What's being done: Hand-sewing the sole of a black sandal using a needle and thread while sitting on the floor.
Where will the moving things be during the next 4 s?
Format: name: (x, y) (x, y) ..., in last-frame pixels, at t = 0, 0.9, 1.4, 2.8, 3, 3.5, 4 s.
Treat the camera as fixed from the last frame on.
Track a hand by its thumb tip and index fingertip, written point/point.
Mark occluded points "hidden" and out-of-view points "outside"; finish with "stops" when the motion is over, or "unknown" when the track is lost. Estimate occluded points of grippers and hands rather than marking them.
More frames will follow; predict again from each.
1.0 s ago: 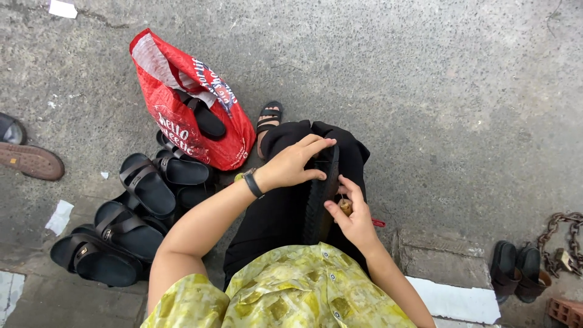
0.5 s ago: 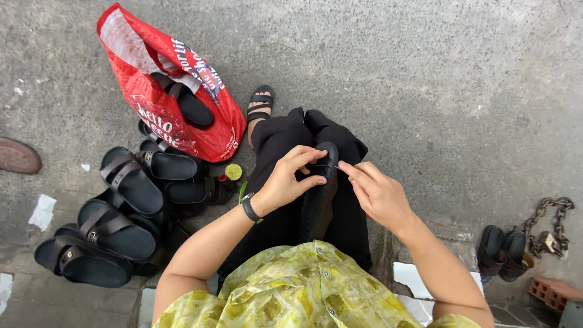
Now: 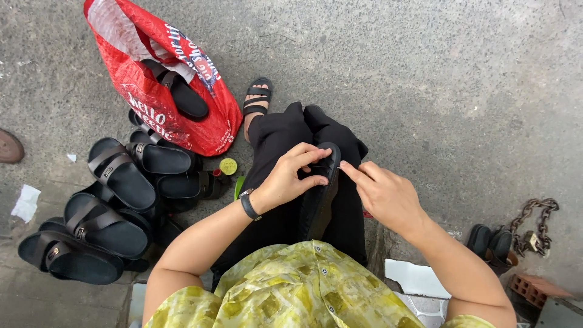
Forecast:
black sandal with stitched sole: (320, 194) (316, 195) (316, 192) (324, 197) (323, 202) (322, 194) (299, 176)
wooden-handled sewing awl: (342, 169) (332, 173) (340, 170) hidden hidden (380, 217) (346, 199)
left hand: (328, 181)/(328, 150) (323, 183)/(322, 162) (316, 179)/(318, 176) (334, 188)/(350, 147) (334, 191)/(350, 159) (308, 180)/(321, 160) (254, 184)/(251, 170)
right hand: (362, 179)/(340, 161) (352, 178)/(331, 159) (346, 173)/(341, 159) (417, 177)/(387, 159) (388, 194)/(368, 170) (372, 215)/(372, 194) (338, 203)/(338, 181)

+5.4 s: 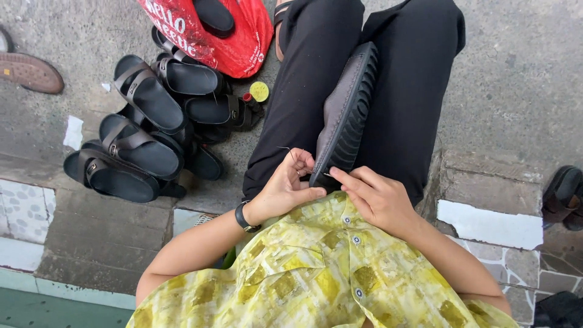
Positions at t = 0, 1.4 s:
left hand: (327, 194)/(314, 165) (346, 205)/(332, 176)
right hand: (348, 188)/(328, 168) (358, 191)/(350, 169)

